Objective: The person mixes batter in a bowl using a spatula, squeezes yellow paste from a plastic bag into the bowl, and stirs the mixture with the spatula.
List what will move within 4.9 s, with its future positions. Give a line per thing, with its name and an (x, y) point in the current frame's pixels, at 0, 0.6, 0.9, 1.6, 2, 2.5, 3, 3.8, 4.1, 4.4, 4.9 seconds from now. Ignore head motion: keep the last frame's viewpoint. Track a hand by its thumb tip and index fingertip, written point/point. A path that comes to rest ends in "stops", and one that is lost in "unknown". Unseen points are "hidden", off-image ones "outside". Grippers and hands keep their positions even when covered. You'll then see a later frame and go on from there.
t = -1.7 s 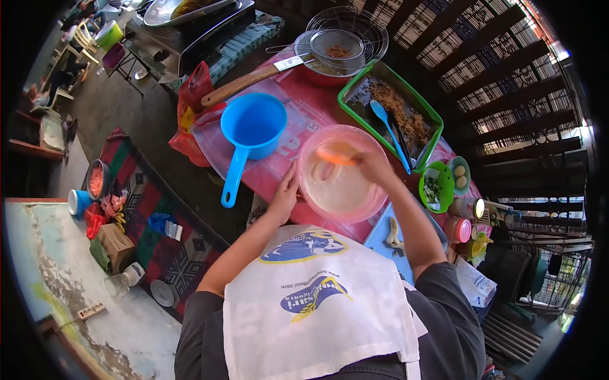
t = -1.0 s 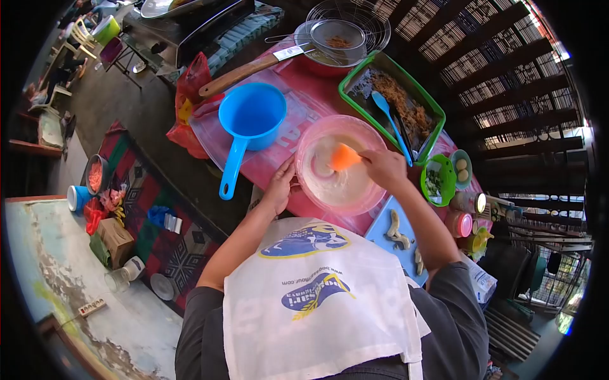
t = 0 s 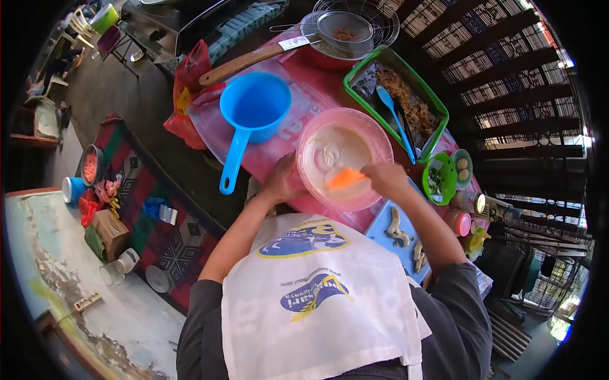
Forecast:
orange plastic spatula: (350, 177) (344, 159) (351, 146) (363, 155) (346, 155) (353, 183) (352, 175) (352, 175) (348, 173) (353, 149) (333, 165)
left hand: (315, 190)/(307, 150) (312, 187)/(301, 149) (313, 187)/(302, 149) (314, 186)/(305, 150) (314, 185)/(307, 157) (314, 184)/(309, 161) (301, 175)/(303, 163) (300, 173)/(302, 165) (307, 181)/(303, 162) (316, 185)/(308, 154) (315, 184)/(309, 155)
right hand: (373, 176)/(364, 172) (364, 171)/(356, 165) (367, 159)/(362, 155) (384, 164)/(377, 161) (371, 166)/(365, 162) (397, 216)/(407, 200) (405, 230)/(413, 221) (391, 202)/(400, 193) (374, 187)/(371, 186) (372, 164)/(364, 153) (347, 175)/(345, 172)

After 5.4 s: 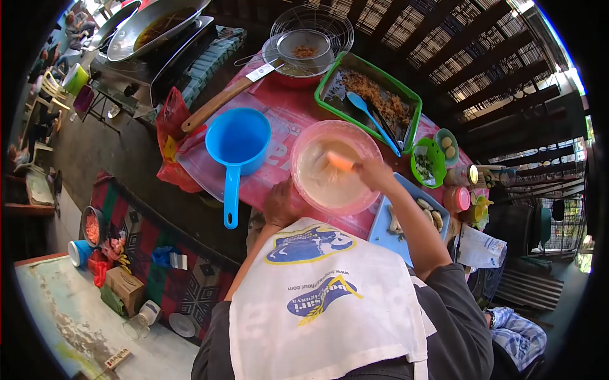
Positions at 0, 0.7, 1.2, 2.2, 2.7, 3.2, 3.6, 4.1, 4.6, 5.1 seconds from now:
orange plastic spatula: (344, 163) (335, 171) (334, 159) (333, 171) (334, 156) (321, 176) (334, 177) (341, 185) (340, 163) (353, 175)
right hand: (356, 171)/(352, 172) (347, 174)/(344, 175) (347, 166)/(348, 165) (348, 171)/(345, 170) (345, 161)/(344, 162) (329, 187)/(333, 186) (341, 186)/(341, 182) (354, 188)/(351, 186) (364, 168)/(353, 164) (372, 190)/(370, 180)

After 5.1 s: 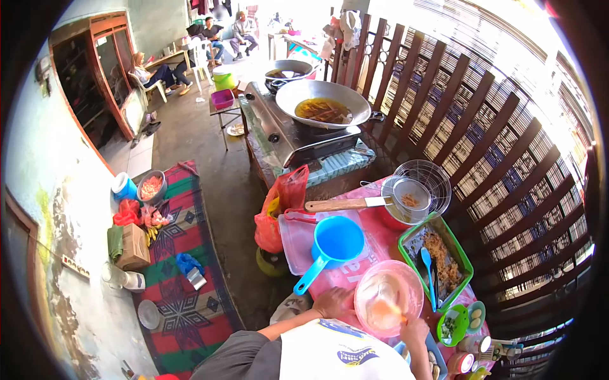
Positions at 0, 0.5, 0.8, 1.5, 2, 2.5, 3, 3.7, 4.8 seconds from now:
orange plastic spatula: (394, 310) (407, 290) (392, 304) (386, 301) (380, 316) (393, 295) (382, 324) (395, 310) (394, 303)
right hand: (403, 324)/(406, 317) (410, 308)/(412, 302) (398, 309)/(399, 297) (394, 314)/(394, 307) (396, 326)/(398, 320) (400, 306)/(402, 299) (395, 328)/(393, 323) (405, 327)/(404, 321) (405, 313)/(402, 312)

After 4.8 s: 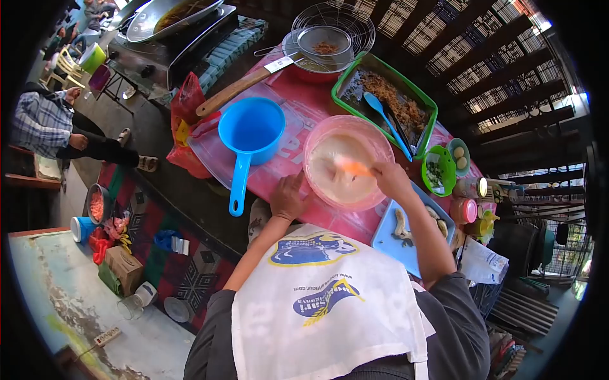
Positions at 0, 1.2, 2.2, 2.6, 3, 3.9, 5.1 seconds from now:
orange plastic spatula: (358, 169) (353, 168) (349, 155) (348, 150) (352, 148) (348, 172) (349, 183)
right hand: (378, 177)/(373, 176) (370, 178)/(368, 176) (367, 158)/(363, 158) (365, 156)/(360, 156) (367, 152)/(364, 152) (367, 173)/(363, 172) (363, 183)/(362, 181)

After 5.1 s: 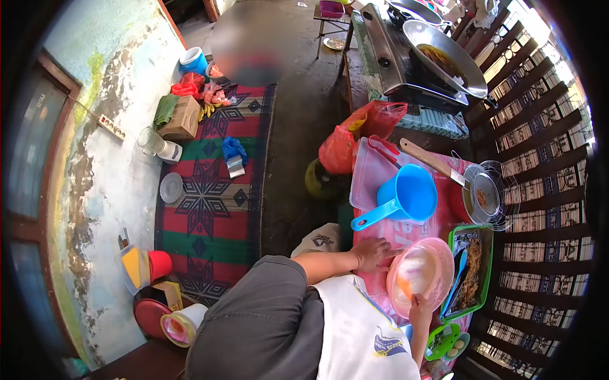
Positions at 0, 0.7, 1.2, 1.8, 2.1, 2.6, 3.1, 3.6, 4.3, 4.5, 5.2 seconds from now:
orange plastic spatula: (405, 288) (412, 290) (409, 309) (409, 309) (409, 309) (409, 309) (409, 309) (409, 309) (407, 302) (404, 294) (427, 281)
left hand: (387, 269)/(401, 250) (388, 269)/(402, 251) (387, 269)/(393, 260) (397, 286)/(404, 280) (395, 309)/(403, 303) (388, 361)/(393, 356) (390, 362)/(394, 358) (391, 352)/(395, 347) (329, 250)/(326, 247) (335, 247)/(332, 244) (376, 258)/(367, 262)
right hand: (415, 298)/(414, 296) (420, 302)/(421, 301) (428, 370)/(443, 374) outside outside outside outside outside (415, 321)/(424, 316) (405, 320)/(414, 311) (429, 298)/(434, 290)

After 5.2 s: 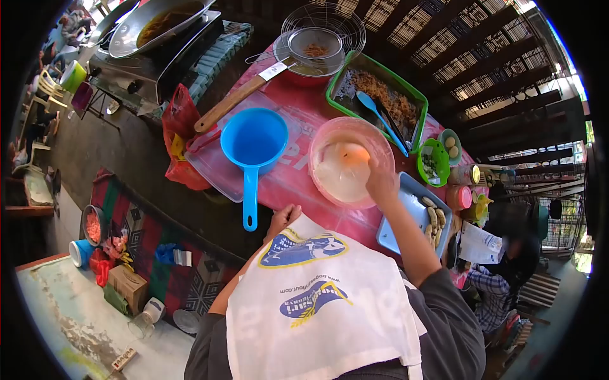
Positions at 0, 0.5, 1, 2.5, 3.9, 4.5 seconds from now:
orange plastic spatula: (359, 156) (363, 188) (362, 153) (348, 180) (332, 165) (347, 155)
left hand: (299, 208)/(299, 217) (336, 210)/(332, 208) (336, 202)/(340, 203) (305, 181)/(304, 177) (309, 183)/(307, 175) (313, 186)/(306, 177)
right hand: (375, 172)/(370, 161) (380, 203)/(381, 195) (378, 166)/(377, 160) (365, 187)/(360, 178) (353, 169)/(348, 167) (363, 158)/(360, 158)

